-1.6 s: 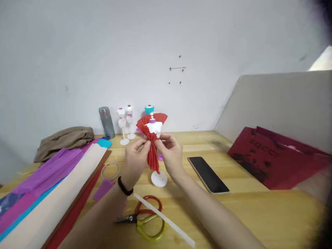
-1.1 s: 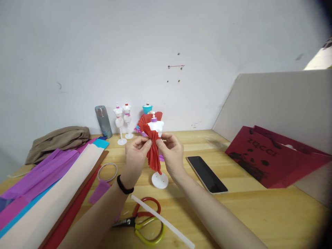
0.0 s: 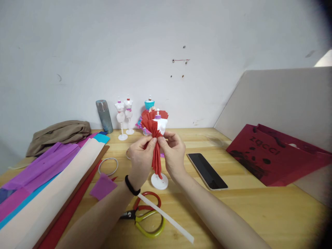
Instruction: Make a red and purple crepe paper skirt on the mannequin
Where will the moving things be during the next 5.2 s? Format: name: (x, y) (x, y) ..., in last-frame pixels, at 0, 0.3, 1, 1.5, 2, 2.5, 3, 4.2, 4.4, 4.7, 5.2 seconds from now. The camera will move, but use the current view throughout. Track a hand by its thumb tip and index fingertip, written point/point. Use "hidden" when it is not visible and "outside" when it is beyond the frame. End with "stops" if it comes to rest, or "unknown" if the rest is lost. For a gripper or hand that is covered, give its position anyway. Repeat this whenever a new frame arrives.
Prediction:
white mini mannequin with purple collar: (160, 132) (159, 134) (157, 134) (156, 134) (157, 134) (155, 135) (155, 136) (154, 135) stops
pleated red crepe paper: (156, 141) (155, 142) (155, 143) (154, 142) (155, 143) (153, 142) (153, 142) (151, 141) (151, 141) (150, 141) (147, 140)
left hand: (155, 139)/(157, 142) (156, 139)/(156, 138) (155, 139)/(156, 149) (153, 139)/(152, 151) (153, 140)/(154, 152) (151, 141)/(151, 153) (151, 140)/(155, 146) (151, 140)/(155, 143) (150, 139)/(155, 143) (150, 139)/(154, 143) (146, 137)/(151, 137)
right hand: (158, 137)/(161, 135) (158, 137)/(161, 135) (156, 138)/(160, 136) (155, 141)/(157, 134) (155, 141)/(158, 135) (155, 141)/(157, 137) (155, 141)/(158, 136) (154, 141)/(160, 129) (154, 141)/(158, 130) (155, 140)/(157, 131) (167, 131)/(166, 124)

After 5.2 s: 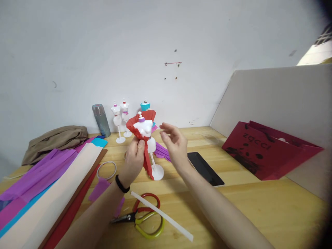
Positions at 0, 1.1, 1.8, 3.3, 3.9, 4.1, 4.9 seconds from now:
white mini mannequin with purple collar: (148, 136) (136, 127) (143, 132) (153, 140) (149, 136) stops
pleated red crepe paper: (144, 142) (133, 134) (139, 140) (148, 146) stops
pleated purple crepe paper: (163, 152) (165, 154) (161, 129) (168, 136) (159, 136) (157, 137) (157, 139)
left hand: (142, 139)/(147, 139) (132, 130)/(138, 130) (137, 135)/(143, 135) (147, 142)/(151, 144) stops
right hand: (162, 132)/(161, 125) (162, 155)/(167, 157) (159, 135)/(163, 136) (167, 142)/(164, 142) (155, 142)/(158, 141) (153, 142)/(158, 142) (151, 145)/(158, 143)

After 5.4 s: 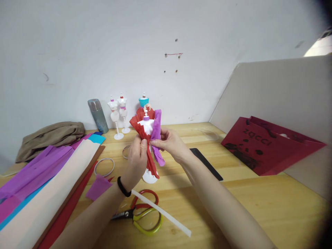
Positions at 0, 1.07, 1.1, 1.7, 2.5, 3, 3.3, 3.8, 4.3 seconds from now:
pleated red crepe paper: (146, 141) (146, 141) (146, 141) (144, 139) (140, 136) stops
right hand: (149, 143)/(151, 138) (149, 142)/(151, 139) (149, 142)/(151, 139) (149, 142)/(151, 141) (149, 143)/(153, 144) (150, 145)/(153, 145) (150, 146)/(153, 144) (156, 143)/(157, 148) (155, 142)/(156, 147)

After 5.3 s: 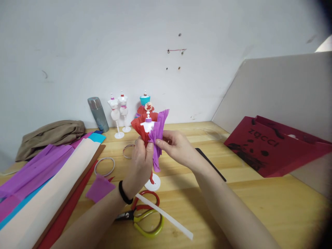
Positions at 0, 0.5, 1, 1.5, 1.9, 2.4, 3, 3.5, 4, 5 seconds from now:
white mini mannequin with purple collar: (148, 132) (148, 133) (147, 133) (146, 129) (147, 130) (149, 134) (149, 134) (149, 133) (158, 163) (159, 162)
pleated red crepe paper: (144, 137) (145, 138) (144, 138) (142, 136) (143, 137) (143, 137) (143, 137) (142, 137) (137, 128) (147, 178)
left hand: (150, 141)/(152, 143) (152, 142)/(152, 146) (150, 141)/(150, 139) (149, 140)/(151, 139) (150, 141)/(150, 144) (151, 142)/(151, 143) (151, 143)/(151, 141) (151, 142)/(151, 141) (152, 136)/(157, 140) (152, 135)/(160, 143)
right hand: (155, 140)/(156, 147) (155, 141)/(156, 146) (154, 142)/(155, 148) (158, 141)/(159, 149) (160, 139)/(162, 147) (161, 137)/(160, 145) (158, 139)/(160, 139) (159, 136)/(161, 133) stops

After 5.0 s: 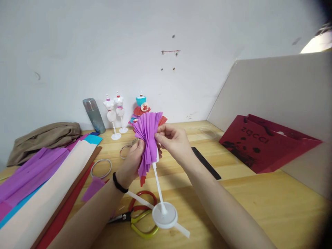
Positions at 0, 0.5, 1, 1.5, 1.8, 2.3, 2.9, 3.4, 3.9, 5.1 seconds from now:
left hand: (147, 136)/(156, 144) (146, 136)/(156, 143) (148, 141)/(152, 142) (148, 143)/(156, 141) (148, 141)/(156, 138) (145, 138)/(156, 143) (143, 137)/(157, 143) (148, 139)/(156, 145) (146, 139)/(155, 146) (146, 136)/(152, 140)
right hand: (154, 135)/(156, 135) (155, 133)/(161, 137) (157, 128)/(159, 135) (156, 127)/(163, 136) (157, 127)/(164, 136) (155, 129)/(163, 135) (150, 134)/(160, 140) (151, 138)/(158, 140) (153, 138)/(157, 139) (149, 135)/(157, 144)

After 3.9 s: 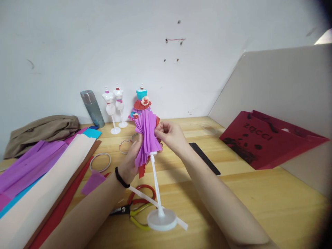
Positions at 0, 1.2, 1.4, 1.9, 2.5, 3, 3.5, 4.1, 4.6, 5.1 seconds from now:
white mini mannequin with purple collar: (153, 154) (152, 157) (153, 158) (153, 157) (145, 126) (147, 128) (145, 128) (146, 128) (145, 129) (147, 133)
pleated red crepe paper: (142, 171) (144, 169) (146, 170) (145, 169) (135, 125) (135, 127) (135, 127) (135, 127) stops
pleated purple crepe paper: (147, 136) (148, 134) (149, 136) (149, 135) (153, 130) (153, 132) (152, 132) (153, 132) (153, 133) (155, 135)
left hand: (146, 133)/(155, 140) (146, 130)/(152, 134) (147, 131)/(153, 135) (147, 132)/(152, 138) (146, 136)/(148, 133) (145, 136)/(147, 136) (147, 136)/(147, 134) (147, 137)/(147, 136) (148, 137)/(149, 136) (149, 139)/(150, 142)
right hand: (154, 132)/(157, 133) (150, 128)/(158, 138) (147, 132)/(158, 138) (152, 133)/(157, 138) (147, 136)/(153, 134) (148, 136)/(152, 134) (148, 138)/(150, 132) (149, 138)/(152, 134) (149, 138)/(151, 134) (150, 141)/(154, 137)

